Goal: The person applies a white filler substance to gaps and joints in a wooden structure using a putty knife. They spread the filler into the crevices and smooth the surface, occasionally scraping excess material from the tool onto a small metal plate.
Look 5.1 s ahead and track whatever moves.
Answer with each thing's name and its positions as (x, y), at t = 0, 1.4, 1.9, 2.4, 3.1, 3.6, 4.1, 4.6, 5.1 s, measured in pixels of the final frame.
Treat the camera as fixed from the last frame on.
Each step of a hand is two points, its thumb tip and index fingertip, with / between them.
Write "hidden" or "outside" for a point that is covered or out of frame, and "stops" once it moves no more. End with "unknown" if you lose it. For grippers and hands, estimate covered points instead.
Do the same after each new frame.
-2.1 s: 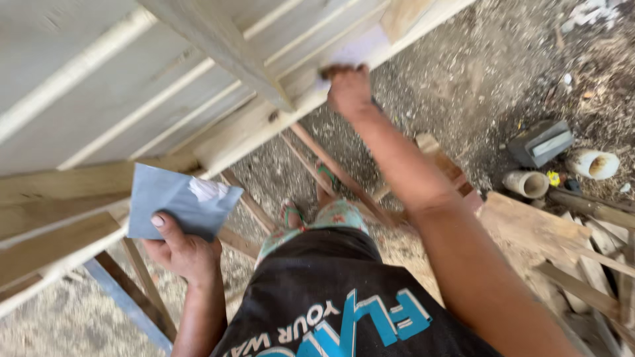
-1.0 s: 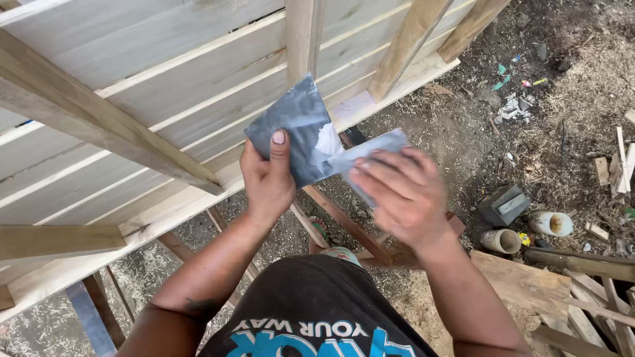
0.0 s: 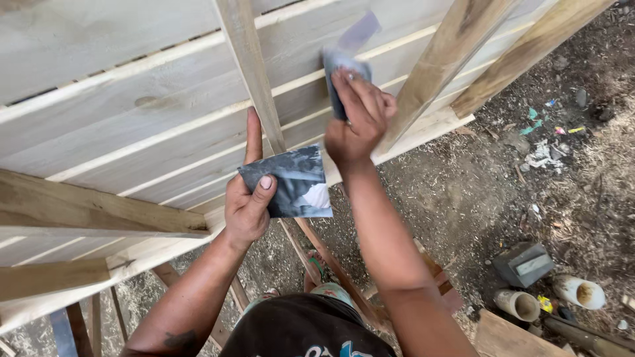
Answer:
metal plate with blob of white filler: (291, 183) (305, 194) (298, 196) (301, 200) (220, 249) (189, 270) (285, 340) outside (65, 337)
flat metal putty scraper: (344, 77) hidden outside outside (522, 145) (239, 314) (250, 260) (258, 218) (265, 185)
left hand: (268, 180)/(281, 142) (288, 187)/(297, 151) (277, 194)/(299, 172) (276, 195)/(302, 181) (192, 245)/(214, 222) (157, 285)/(176, 262) (260, 334)/(278, 331) (140, 356)/(163, 336) (15, 356)/(32, 313)

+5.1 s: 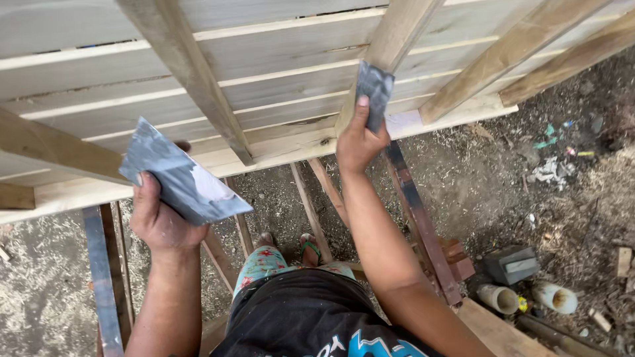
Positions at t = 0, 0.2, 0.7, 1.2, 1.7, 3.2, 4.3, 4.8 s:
metal plate with blob of white filler: (182, 177) (159, 140) (193, 126) (192, 127) (187, 131) (195, 123) (235, 153) (485, 344)
flat metal putty scraper: (373, 93) (376, 77) (383, 79) (379, 87) (374, 82) (365, 73) (401, 107) (389, 168)
left hand: (144, 176)/(156, 145) (125, 139)/(138, 99) (160, 111)/(180, 80) (165, 111)/(188, 81) (161, 110)/(188, 79) (170, 110)/(199, 91) (216, 145)/(238, 123) (454, 340)/(468, 350)
right hand: (365, 100)/(362, 94) (366, 84)/(361, 81) (365, 82)/(369, 81) (359, 88)/(360, 91) (359, 79)/(361, 77) (359, 78)/(365, 69) (380, 122)/(407, 107) (400, 301)/(413, 292)

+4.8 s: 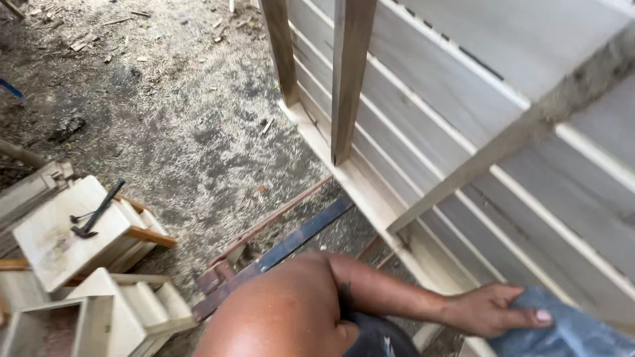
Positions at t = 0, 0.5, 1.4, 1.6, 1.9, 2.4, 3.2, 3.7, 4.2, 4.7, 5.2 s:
metal plate with blob of white filler: (566, 329) (386, 134) (308, 85) (315, 74) (317, 85) (310, 80) (316, 78) (309, 153) (290, 157) (278, 194) (292, 172)
flat metal putty scraper: (473, 152) (453, 213) (448, 74) (453, 54) (427, 45) (439, 54) (427, 48) (367, 177) (357, 201) (391, 121) (361, 147)
left hand: (536, 324)/(542, 331) (372, 145)/(371, 137) (292, 94)/(280, 52) (305, 78)/(282, 16) (299, 87)/(284, 24) (302, 81)/(268, 22) (308, 76)/(277, 18) (294, 153)/(293, 147) (266, 156)/(270, 141) (263, 182)/(271, 176) (280, 164)/(283, 158)
right hand: (448, 279)/(458, 270) (454, 227)/(457, 208) (442, 77)/(461, 59) (446, 53)/(471, 36) (414, 48)/(446, 20) (437, 38)/(450, 29) (432, 32)/(430, 33) (359, 192)/(365, 177) (366, 215)/(359, 197) (396, 137)/(397, 122) (361, 152)/(357, 143)

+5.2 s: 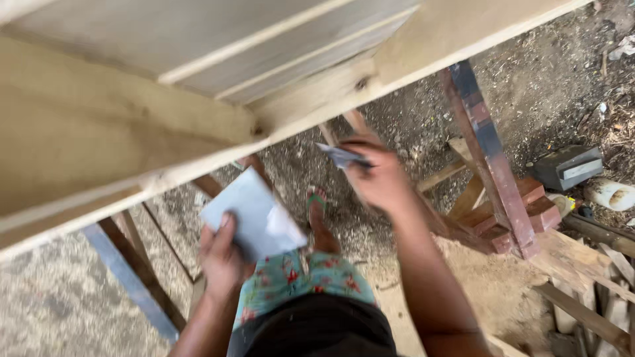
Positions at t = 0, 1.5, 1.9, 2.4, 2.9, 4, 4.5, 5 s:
metal plate with blob of white filler: (253, 216) (223, 239) (239, 261) (263, 229) (294, 218) (217, 223) (221, 226) (225, 241)
flat metal putty scraper: (342, 156) (356, 83) (368, 71) (352, 139) (376, 249) (365, 85) (355, 116) (360, 76)
left hand: (231, 214)/(237, 198) (198, 249)/(210, 231) (216, 264)/(229, 247) (238, 240)/(242, 214) (261, 234)/(269, 203) (192, 245)/(207, 213) (202, 248)/(209, 222) (204, 256)/(210, 235)
right hand: (343, 162)/(335, 152) (354, 110)/(355, 89) (372, 82)/(379, 77) (358, 140)/(341, 126) (378, 258)/(363, 235) (375, 110)/(369, 85) (369, 129)/(356, 107) (347, 93)/(354, 90)

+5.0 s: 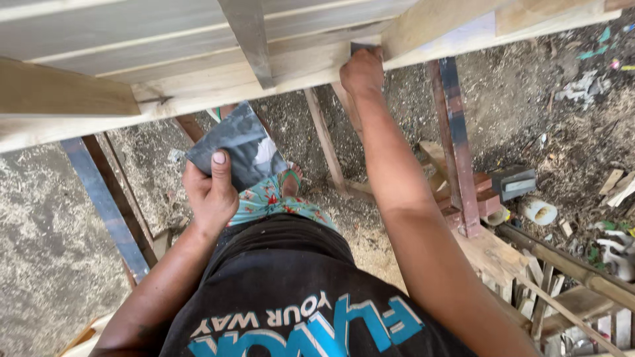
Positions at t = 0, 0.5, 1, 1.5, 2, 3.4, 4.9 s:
metal plate with blob of white filler: (239, 149) (252, 143) (296, 130) (222, 158) (226, 158) (225, 195) (156, 193)
flat metal putty scraper: (363, 50) (334, 93) (346, 159) (349, 75) (357, 67) (305, 160) (196, 99)
left hand: (222, 155)/(224, 144) (231, 147)/(232, 127) (268, 144)/(270, 123) (195, 169)/(197, 143) (202, 167)/(206, 144) (200, 194)/(202, 179) (132, 205)/(133, 187)
right hand: (350, 62)/(355, 62) (337, 101)/(335, 83) (341, 166)/(338, 155) (354, 65)/(359, 58) (362, 58)/(372, 54) (309, 139)/(291, 127) (201, 101)/(188, 91)

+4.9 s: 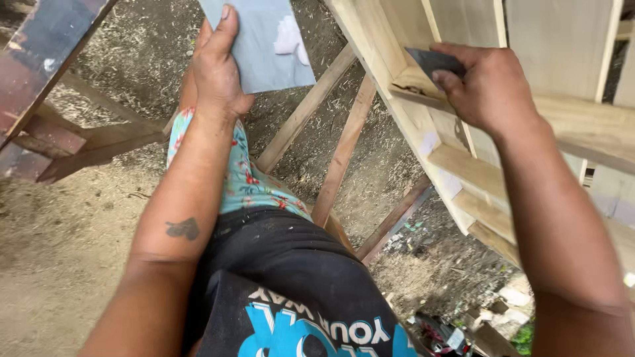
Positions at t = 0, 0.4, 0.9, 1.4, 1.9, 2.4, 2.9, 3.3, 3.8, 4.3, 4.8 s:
metal plate with blob of white filler: (261, 40) (215, 57) (202, 68) (234, 68) (243, 68) (230, 75) (268, 65) (306, 65) hidden hidden hidden
flat metal putty scraper: (435, 65) (441, 67) (436, 60) (386, 41) (430, 54) (433, 46) (425, 61) (418, 68) (417, 69) (422, 67) (406, 86)
left hand: (226, 11)/outside (175, 37)/(185, 20) (170, 51)/(187, 42) (204, 45)/(220, 35) (220, 44)/(240, 37) (207, 50)/(228, 45) (234, 37)/(265, 36) (279, 41)/(299, 36) unknown
right hand: (440, 75)/(437, 52) (442, 79)/(455, 74) (432, 70)/(452, 75) (382, 51)/(397, 51) (426, 68)/(447, 73) (435, 56)/(446, 60) (423, 69)/(437, 65) (421, 81)/(425, 74) (415, 79)/(423, 76) (420, 75)/(427, 68) (416, 94)/(407, 84)

